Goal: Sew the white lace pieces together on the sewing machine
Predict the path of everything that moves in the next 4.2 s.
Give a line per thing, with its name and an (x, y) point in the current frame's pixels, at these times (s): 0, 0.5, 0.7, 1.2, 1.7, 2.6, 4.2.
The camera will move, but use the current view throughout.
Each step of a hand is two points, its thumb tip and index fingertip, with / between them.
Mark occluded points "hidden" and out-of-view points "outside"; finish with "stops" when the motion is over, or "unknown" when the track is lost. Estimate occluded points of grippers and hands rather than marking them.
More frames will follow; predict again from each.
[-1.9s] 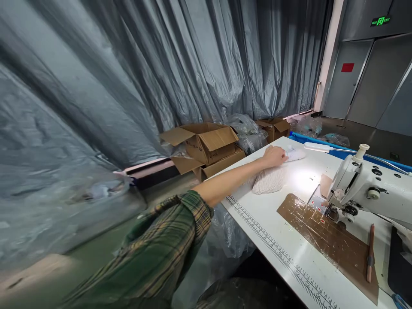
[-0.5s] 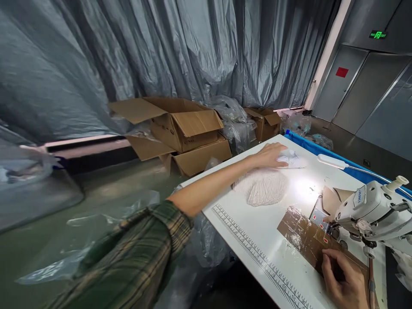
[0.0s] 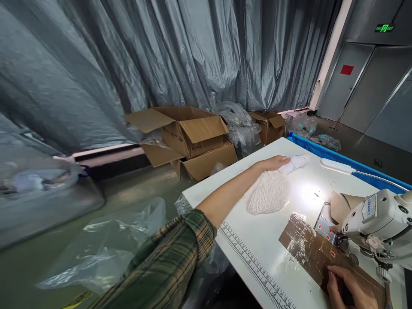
left hand: (293, 159)/(289, 166) (287, 151)/(289, 150) (288, 148)/(290, 145) (319, 220)/(335, 215) (332, 216)/(342, 208) (259, 172)/(261, 170) (328, 251)/(329, 239)

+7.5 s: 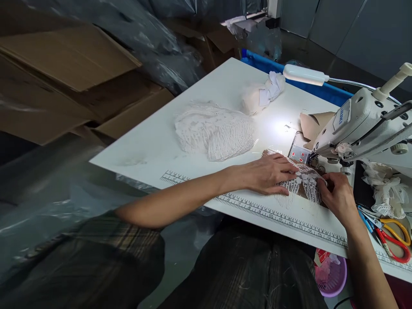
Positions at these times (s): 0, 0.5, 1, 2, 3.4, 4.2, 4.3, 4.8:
white fringed lace piece: (301, 181) (300, 184) (287, 176) (285, 176) (284, 176) (285, 183) (286, 181) (294, 173)
left hand: (288, 193)/(297, 181) (293, 184)/(297, 178) (299, 179)/(293, 159) (289, 175)/(285, 155) (282, 169)/(282, 155) (293, 180)/(294, 170) (294, 179)/(297, 169) (302, 172)/(305, 164)

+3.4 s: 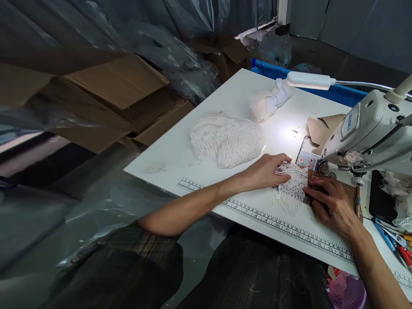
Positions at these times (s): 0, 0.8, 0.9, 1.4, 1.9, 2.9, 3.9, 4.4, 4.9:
white fringed lace piece: (292, 184) (293, 190) (294, 188) (303, 180) (304, 180) (306, 174) (307, 169) (309, 165) (310, 161)
left hand: (289, 176)/(290, 161) (301, 188)/(303, 177) (303, 186)/(305, 175) (310, 179)/(314, 171) (311, 179)/(315, 170) (311, 182)/(311, 174) (307, 157)/(316, 153) (303, 184)/(310, 185) (307, 179)/(308, 183)
right hand: (315, 196)/(302, 190) (314, 196)/(302, 189) (315, 196)/(303, 187) (318, 191)/(310, 180) (319, 189)/(311, 179) (319, 186)/(314, 174) unknown

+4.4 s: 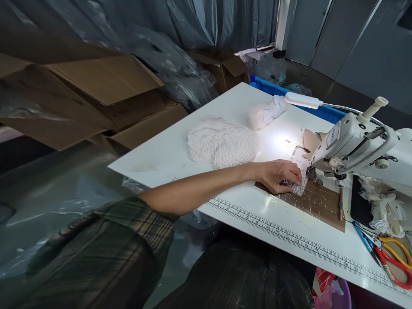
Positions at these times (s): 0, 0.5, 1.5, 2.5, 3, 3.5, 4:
white fringed lace piece: (299, 171) (300, 168) (301, 170) (299, 170) (299, 165) (296, 163) (297, 159)
left hand: (293, 188)/(299, 190) (297, 184)/(297, 188) (297, 185)/(297, 189) (297, 196)/(293, 194) (296, 199)/(295, 190) (297, 194)/(300, 183) (298, 191)/(301, 179)

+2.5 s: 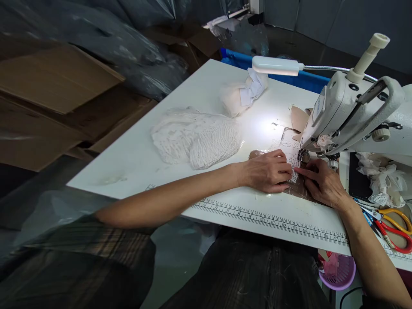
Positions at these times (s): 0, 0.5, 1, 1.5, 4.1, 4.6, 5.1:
white fringed lace piece: (290, 154) (290, 150) (287, 148) (287, 144) (289, 136) stops
white fringed lace piece: hidden hidden hidden hidden (236, 144) (295, 191) (300, 179)
left hand: (291, 183)/(287, 181) (290, 186)/(288, 177) (290, 180)/(293, 169) (292, 177)/(294, 163) (237, 151)/(240, 151) (290, 171)/(283, 167) (285, 182)/(286, 179)

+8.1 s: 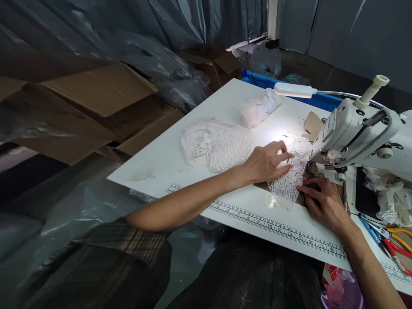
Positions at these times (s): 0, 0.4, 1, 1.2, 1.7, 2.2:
left hand: (292, 167)/(292, 158) (299, 187)/(302, 181) (299, 181)/(304, 174) (298, 180)/(305, 173) (300, 180)/(306, 172) (300, 182)/(299, 181)

